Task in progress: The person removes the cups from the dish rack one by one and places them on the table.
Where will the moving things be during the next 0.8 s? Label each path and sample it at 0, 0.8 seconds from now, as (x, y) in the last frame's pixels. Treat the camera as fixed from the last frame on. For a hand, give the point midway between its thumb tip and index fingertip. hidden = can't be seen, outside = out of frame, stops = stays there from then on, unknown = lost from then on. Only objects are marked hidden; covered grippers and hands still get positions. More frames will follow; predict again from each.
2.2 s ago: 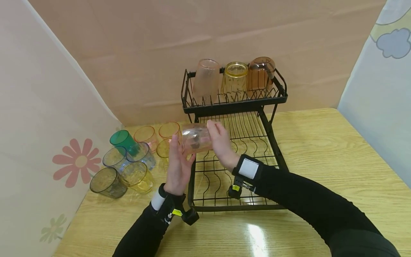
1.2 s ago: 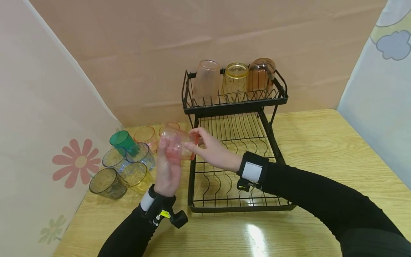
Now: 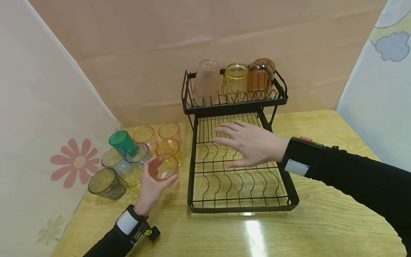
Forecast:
right hand: (222, 153) (225, 133)

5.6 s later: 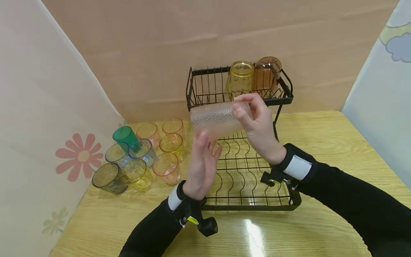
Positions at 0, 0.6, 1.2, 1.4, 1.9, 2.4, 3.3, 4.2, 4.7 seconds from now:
tall textured pale pink cup: (220, 119) (206, 138) (176, 163) (163, 173) (134, 198) (114, 206) (100, 200) (103, 197) (103, 197)
left hand: (204, 126) (194, 129) (168, 154) (155, 166) (130, 197) (110, 206) (93, 199) (114, 178) (163, 156)
right hand: (239, 103) (226, 131) (217, 165) (222, 164) (229, 155) (229, 154) (239, 138) (246, 112) (235, 86)

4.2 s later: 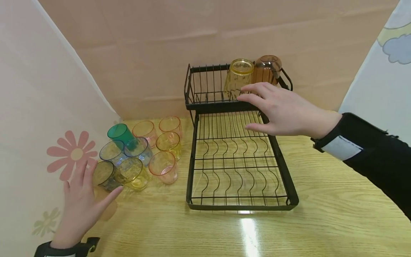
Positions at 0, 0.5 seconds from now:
left hand: (108, 178) (159, 155)
right hand: (246, 112) (235, 85)

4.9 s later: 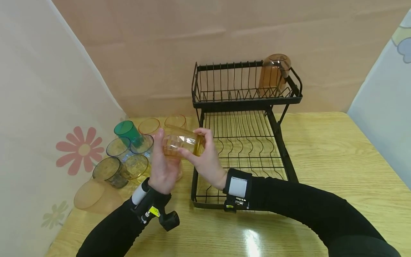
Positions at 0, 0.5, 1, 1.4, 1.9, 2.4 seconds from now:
tall clear yellow cup: (183, 143) (164, 159) (147, 182) (143, 192) (135, 195) (133, 192)
left hand: (167, 131) (150, 145) (136, 173) (137, 185) (132, 190) (136, 188)
right hand: (188, 141) (182, 162) (212, 170) (232, 156) (250, 127) (258, 108)

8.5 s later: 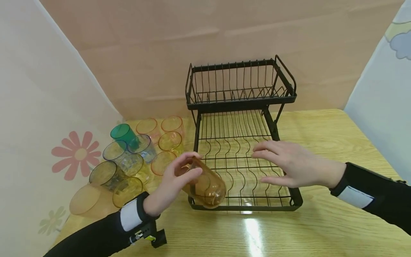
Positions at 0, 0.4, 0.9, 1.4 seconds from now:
tall translucent brown cup: (202, 183) (167, 188) (162, 192) (163, 189)
left hand: (203, 165) (175, 177) (173, 186) (175, 187)
right hand: (261, 170) (269, 164) (275, 159) (275, 156)

